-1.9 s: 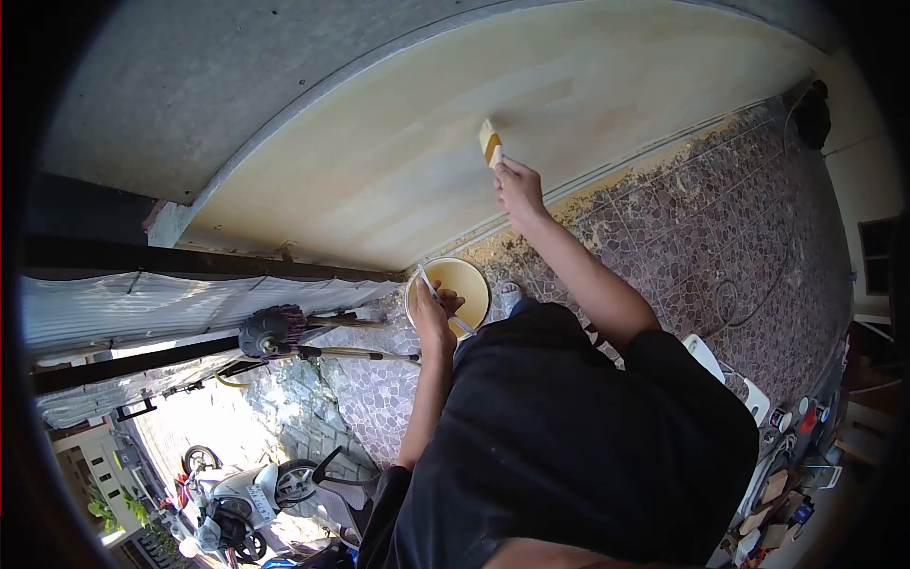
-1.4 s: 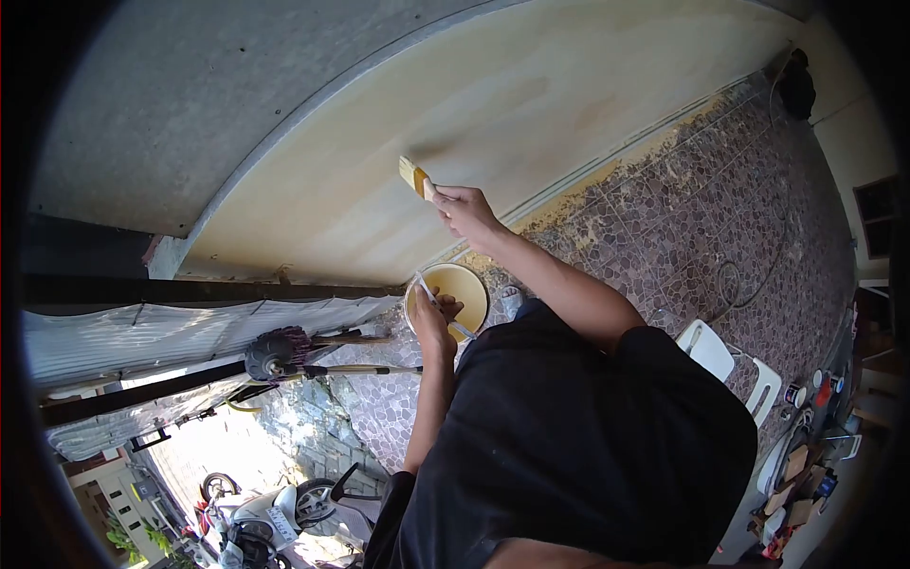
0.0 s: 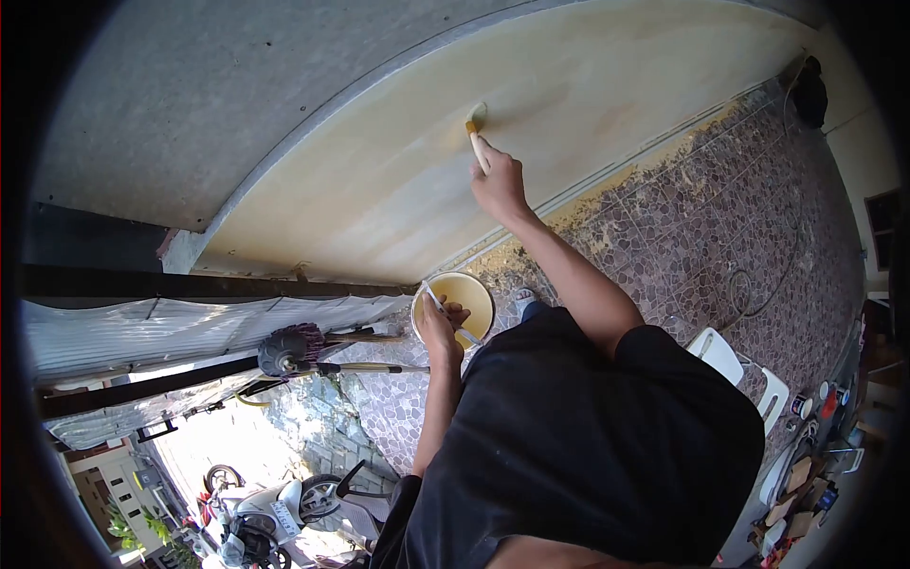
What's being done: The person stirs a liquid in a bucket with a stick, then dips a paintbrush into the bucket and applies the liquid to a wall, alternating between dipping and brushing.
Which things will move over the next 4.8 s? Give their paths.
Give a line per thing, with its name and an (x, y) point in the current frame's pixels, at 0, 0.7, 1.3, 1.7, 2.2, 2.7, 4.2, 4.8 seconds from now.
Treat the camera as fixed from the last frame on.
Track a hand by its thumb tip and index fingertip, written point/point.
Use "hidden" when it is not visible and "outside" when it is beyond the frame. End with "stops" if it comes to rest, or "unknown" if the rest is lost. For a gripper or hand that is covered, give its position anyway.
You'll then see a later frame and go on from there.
paintbrush with gold ferrule: (473, 128) (443, 170) (456, 152) (370, 191) (495, 122) (352, 235) (402, 221) (598, 127)
white bucket of yellow paint: (454, 312) (460, 308) (452, 319) (453, 321) (446, 333) (439, 343) (441, 343) (485, 307)
left hand: (422, 295)/(445, 295) (426, 292)/(449, 293) (421, 299)/(443, 300) (420, 310)/(440, 309) (413, 324)/(434, 323) (412, 322)/(432, 323) (422, 321)/(438, 324) (471, 278)/(480, 287)
right hand: (485, 166)/(491, 138) (464, 178)/(458, 165) (461, 175)/(457, 161) (376, 218)/(376, 196) (508, 135)/(497, 136) (373, 244)/(367, 234) (421, 237)/(411, 232) (601, 135)/(592, 131)

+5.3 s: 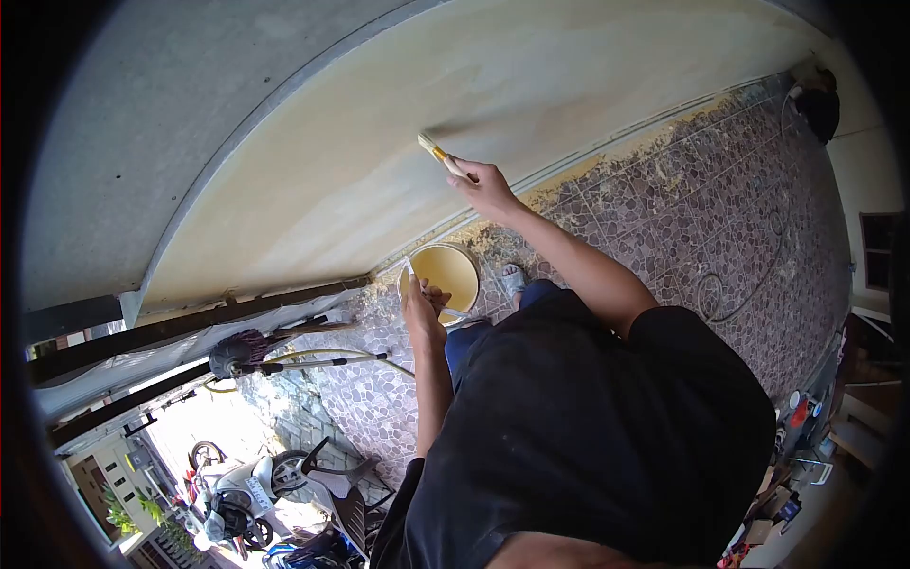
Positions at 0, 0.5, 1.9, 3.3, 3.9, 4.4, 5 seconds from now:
paintbrush with gold ferrule: (439, 154) (569, 83) (569, 97) (586, 104) (503, 304) hidden hidden
white bucket of yellow paint: (439, 283) (479, 284) (452, 298) (477, 289) (483, 313) (483, 360) (493, 379)
left hand: (407, 277)/(425, 279) (449, 270)/(465, 274) (422, 289)/(443, 290) (443, 289)/(463, 291) (444, 289)/(474, 291) (449, 323)/(482, 328) (466, 348)/(495, 347)
right hand: (457, 173)/(455, 156) (561, 101)/(564, 90) (555, 118)/(559, 102) (583, 124)/(584, 110) (533, 296)/(528, 285) (472, 319)/(466, 328) (472, 334)/(480, 347)

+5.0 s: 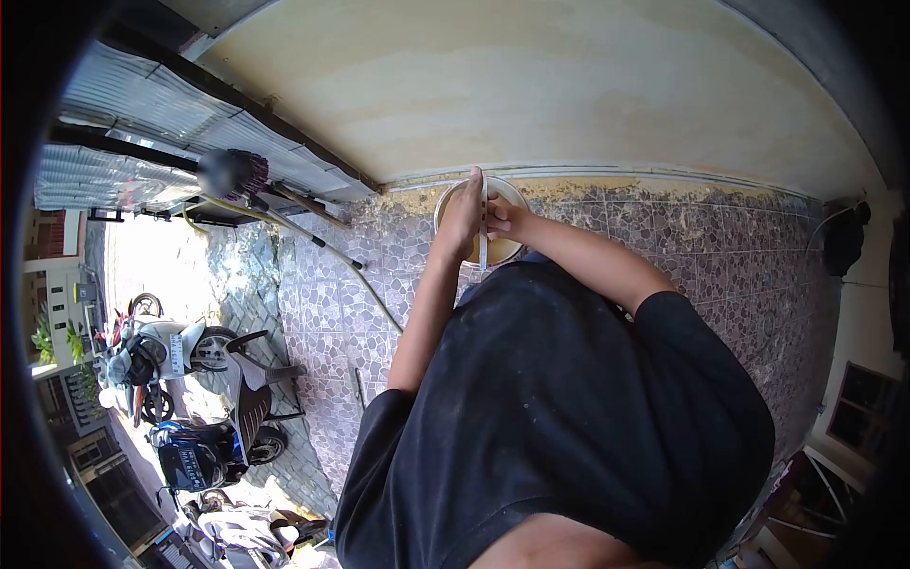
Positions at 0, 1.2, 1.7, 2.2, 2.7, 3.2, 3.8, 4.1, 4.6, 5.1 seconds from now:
paintbrush with gold ferrule: hidden (508, 225) (538, 211) (613, 165) (629, 151) (681, 95) (677, 78) (587, 62) (577, 56) (608, 46)
white bucket of yellow paint: (482, 223) (484, 223) (517, 213) (594, 164) (634, 139) (621, 132) (584, 140) stops
left hand: (475, 168)/(497, 196) (472, 180)/(492, 194) (501, 170)/(520, 187) (575, 129)/(581, 148) (614, 107)/(621, 125) (601, 100)/(609, 120) (562, 106)/(571, 127) (561, 111)/(569, 129) (571, 110)/(582, 128) (568, 111)/(577, 128)
right hand: (476, 193)/(480, 200) (520, 230)/(524, 232) (550, 214)/(546, 220) (633, 172)/(622, 177) (647, 159)/(638, 161) (685, 109)/(676, 104) (668, 85)/(666, 80) (592, 75)/(583, 71) (580, 72)/(571, 65) (600, 60)/(594, 55)

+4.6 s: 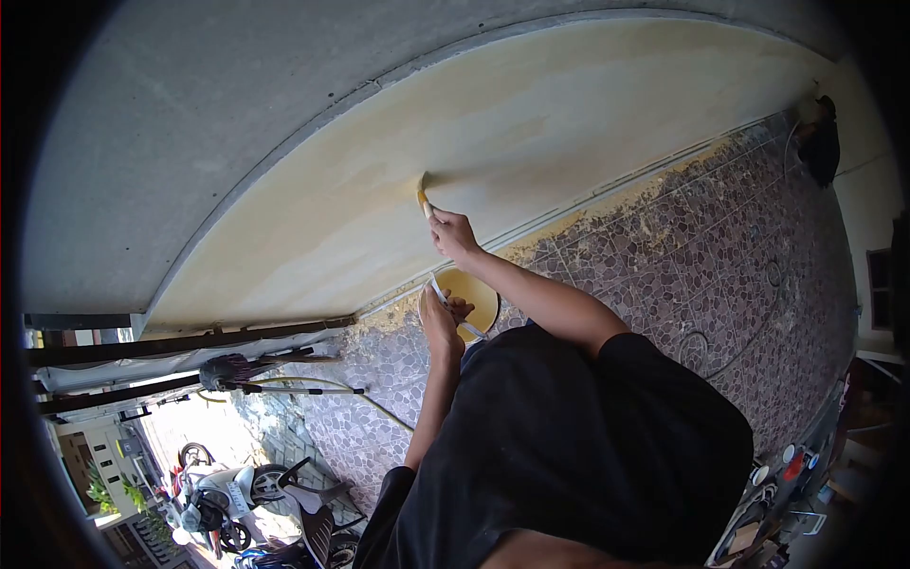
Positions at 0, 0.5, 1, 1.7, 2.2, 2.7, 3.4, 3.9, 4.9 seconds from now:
paintbrush with gold ferrule: (422, 198) (451, 161) (445, 161) (404, 216) (346, 247) (590, 121) (502, 127) (360, 193) (344, 198)
white bucket of yellow paint: (461, 304) (456, 308) (455, 307) (446, 312) (444, 322) (438, 320) (445, 315) (440, 320) (426, 321)
left hand: (427, 287)/(450, 291) (425, 286)/(446, 290) (425, 287)/(446, 290) (419, 290)/(442, 293) (414, 294)/(434, 295) (408, 301)/(434, 303) (414, 295)/(440, 298) (413, 295)/(438, 297) (401, 297)/(425, 298)
right hand: (430, 219)/(422, 210) (447, 187)/(442, 180) (437, 186)/(439, 171) (419, 232)/(410, 224) (367, 258)/(363, 250) (581, 135)/(576, 130) (514, 143)/(513, 135) (371, 220)/(371, 203) (361, 214)/(361, 204)

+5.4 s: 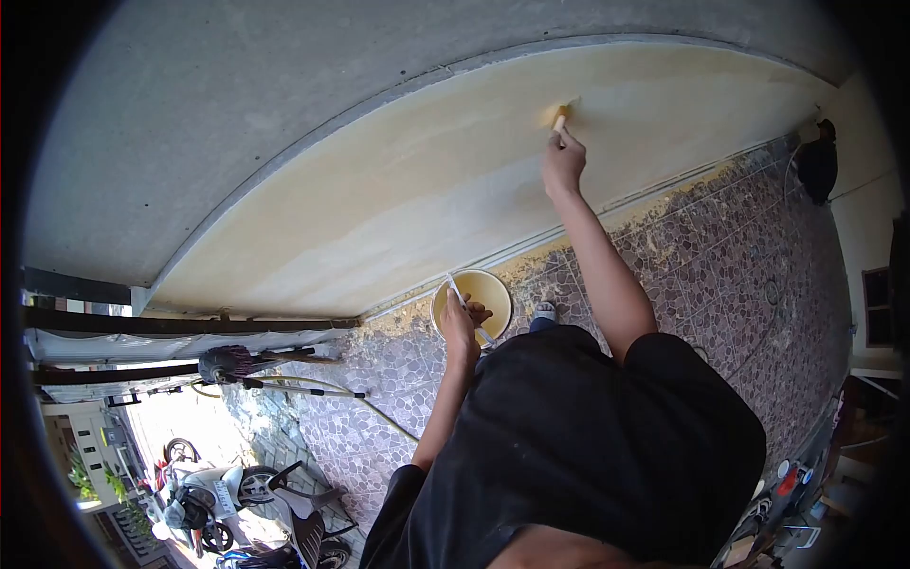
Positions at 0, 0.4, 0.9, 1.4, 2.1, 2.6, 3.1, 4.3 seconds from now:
paintbrush with gold ferrule: (562, 115) (566, 118) (577, 108) (584, 102) (587, 139) (575, 159) (585, 121) (553, 168)
white bucket of yellow paint: (472, 307) (494, 306) (501, 299) (510, 299) (516, 291) (521, 285) (525, 285) (543, 280)
left hand: (446, 289)/(468, 293) (469, 280)/(489, 287) (475, 277)/(493, 285) (482, 274)/(499, 283) (493, 262)/(508, 273) (493, 259)/(507, 269) (498, 262)/(512, 271) (515, 260)/(528, 269)
right hand: (556, 133)/(555, 127) (580, 132)/(574, 124) (569, 123)/(563, 128) (574, 116)/(571, 119) (594, 158)/(589, 156) (593, 172)/(590, 193) (575, 145)/(586, 126) (561, 188)/(557, 176)

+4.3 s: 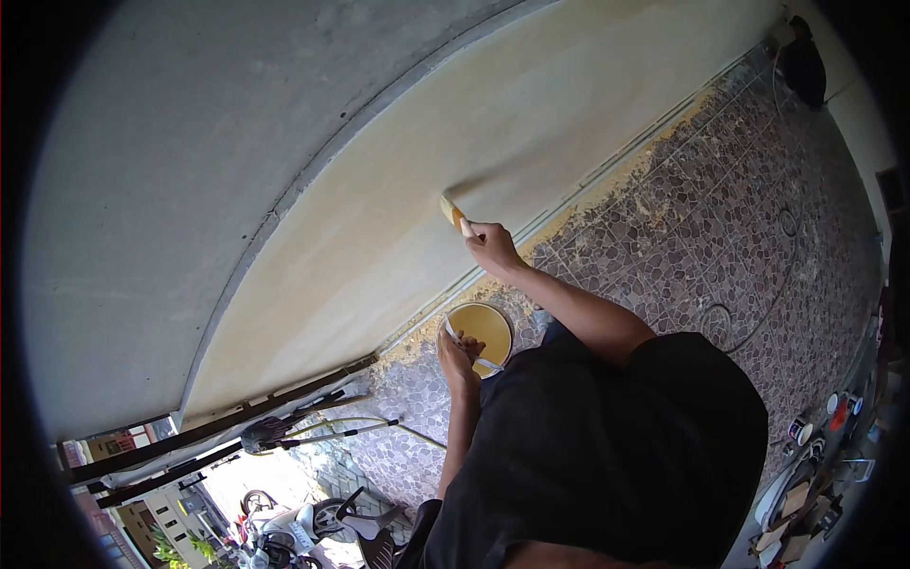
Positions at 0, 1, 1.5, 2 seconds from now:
paintbrush with gold ferrule: (456, 218) (453, 218) (448, 206) (592, 113)
white bucket of yellow paint: (475, 340) (484, 339) (492, 328) (485, 357)
left hand: (439, 331)/(460, 330) (448, 332)/(472, 333) (453, 327)/(476, 327) (448, 355)/(470, 353)
right hand: (470, 239)/(466, 223) (472, 239)/(465, 225) (462, 231)/(458, 218) (585, 135)/(587, 122)

